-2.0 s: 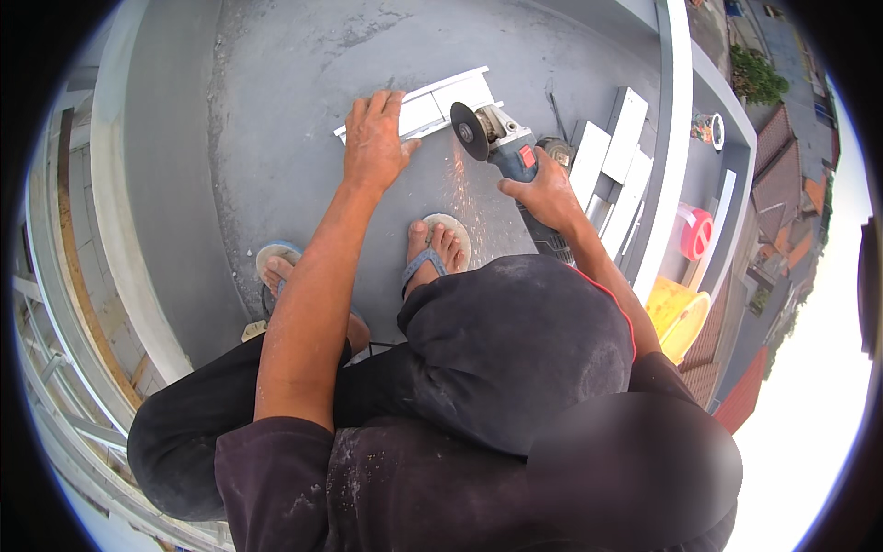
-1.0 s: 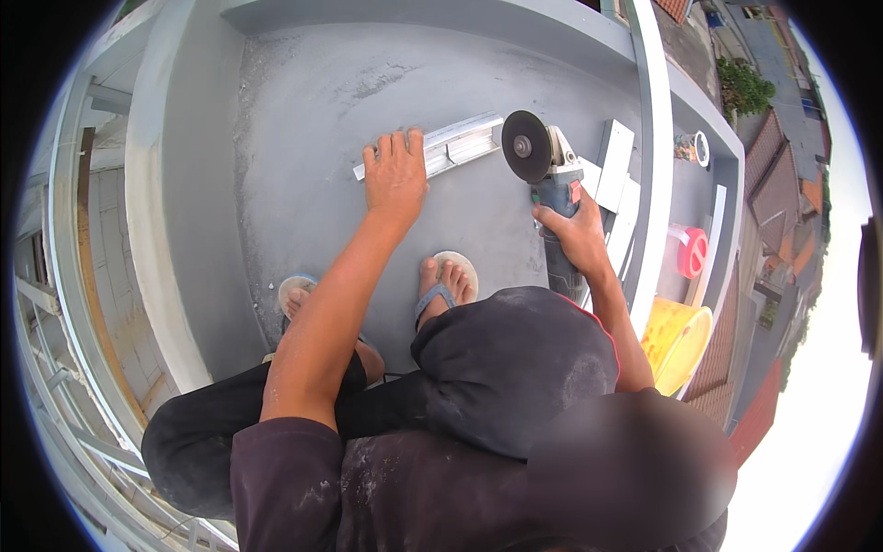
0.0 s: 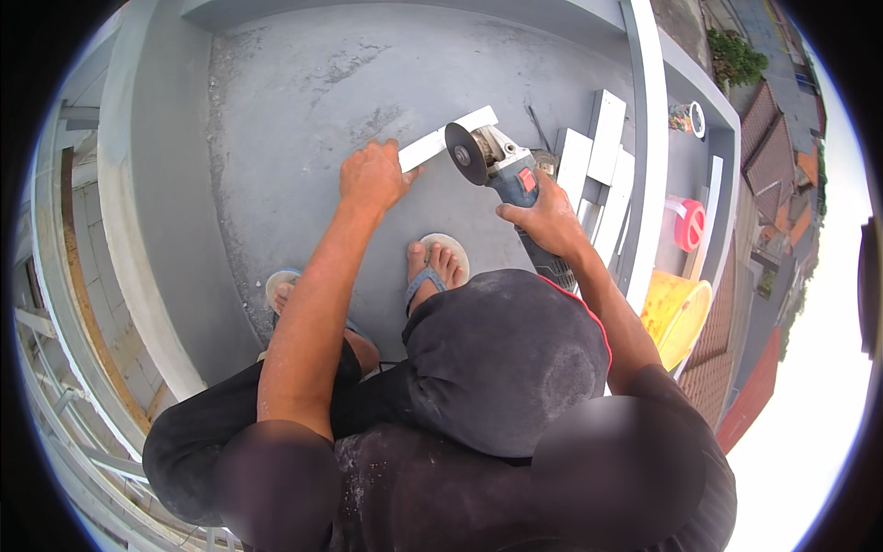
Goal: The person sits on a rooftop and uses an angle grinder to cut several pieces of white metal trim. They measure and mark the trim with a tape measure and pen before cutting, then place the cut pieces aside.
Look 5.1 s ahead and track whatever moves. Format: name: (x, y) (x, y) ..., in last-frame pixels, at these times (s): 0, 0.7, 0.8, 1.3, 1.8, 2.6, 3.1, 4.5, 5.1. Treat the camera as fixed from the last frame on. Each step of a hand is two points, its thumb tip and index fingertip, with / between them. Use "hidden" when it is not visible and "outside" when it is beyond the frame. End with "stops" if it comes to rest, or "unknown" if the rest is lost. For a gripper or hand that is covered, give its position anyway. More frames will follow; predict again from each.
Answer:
angle grinder: (510, 177) (509, 170) (510, 169) (510, 172) (510, 167) (509, 160) (504, 152) (605, 213) (649, 275)
tapered white metal trim piece: (418, 152) (417, 153) (416, 152) (416, 151) (418, 149) (417, 147) (414, 146) (314, 131) (314, 131)
short white metal trim offcut: hidden hidden hidden hidden hidden hidden hidden (472, 94) (476, 58)
flat white metal trim piece: (573, 166) (573, 166) (573, 166) (573, 166) (573, 166) (573, 166) (573, 166) (573, 166) (592, 191)
left hand: (418, 169)/(389, 160) (414, 166)/(391, 161) (416, 166)/(391, 161) (414, 165)/(390, 159) (418, 166)/(393, 160) (416, 164)/(395, 159) (414, 165)/(394, 160) (483, 87)/(442, 60) (562, 172)/(581, 159)
right hand: (503, 210)/(527, 187) (501, 205)/(523, 181) (502, 204)/(525, 180) (503, 208)/(528, 179) (504, 200)/(524, 178) (502, 191)/(521, 169) (496, 187)/(518, 163) (592, 221)/(585, 225) (635, 279)/(629, 275)

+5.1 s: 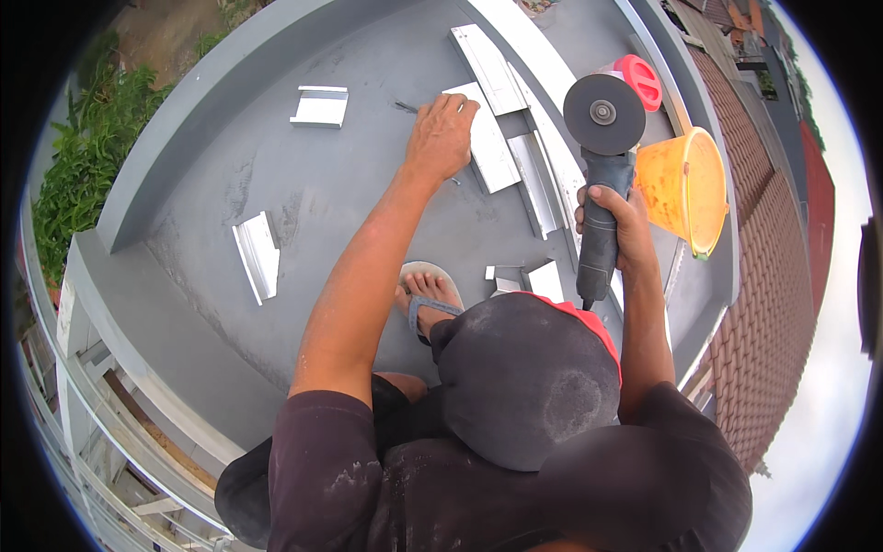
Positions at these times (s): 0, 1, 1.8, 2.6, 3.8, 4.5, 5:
angle grinder: (606, 172) (668, 238) (469, 149) (406, 179) (401, 173) (398, 174) (388, 166)
white metal trim channel: (535, 184) (529, 190) (273, 223) (315, 213) (313, 221) stops
flat white metal trim piece: (484, 138) (412, 155) stops
left hand: (467, 132)/(473, 108) (534, 263)/(535, 263) (329, 238)/(276, 243) (345, 239)/(304, 217) (347, 232)/(307, 213) stops
right hand: (591, 189)/(589, 185) (656, 251)/(647, 235) (464, 179)/(466, 158) (417, 211)/(424, 157) (411, 207)/(418, 176) (410, 204)/(416, 172) (399, 199)/(409, 167)

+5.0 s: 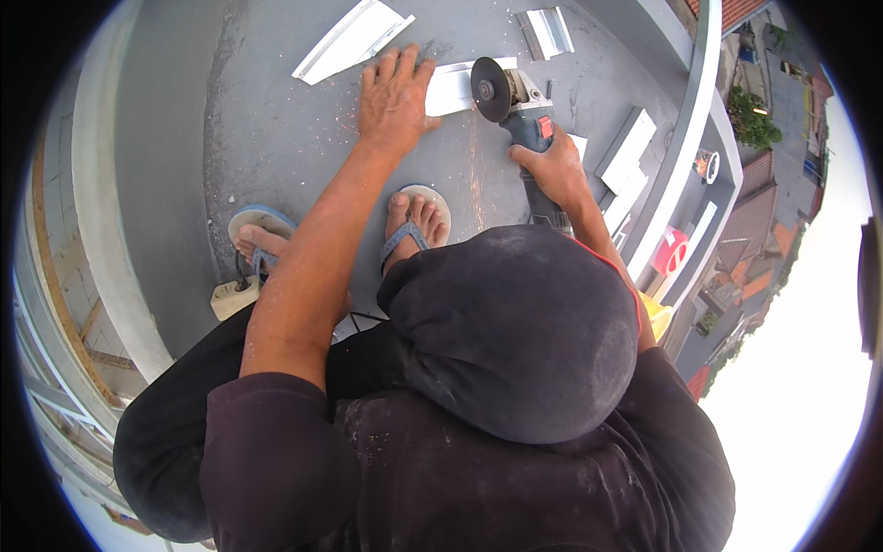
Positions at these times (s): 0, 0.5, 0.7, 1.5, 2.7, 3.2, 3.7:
angle grinder: (530, 124) (530, 124) (529, 122) (528, 112) (569, 135) (537, 139) (539, 139)
left hand: (431, 115)/(431, 63) (430, 114)/(431, 64) (430, 114)/(431, 64) (430, 117)/(431, 66) (441, 102)/(426, 66) (438, 98)/(415, 86) (422, 99)/(420, 91)
right hand: (514, 152)/(532, 140) (514, 151)/(532, 139) (514, 150)/(530, 138) (512, 141)/(527, 130) (547, 156)/(558, 142) (516, 164)/(533, 148) (516, 164)/(534, 150)

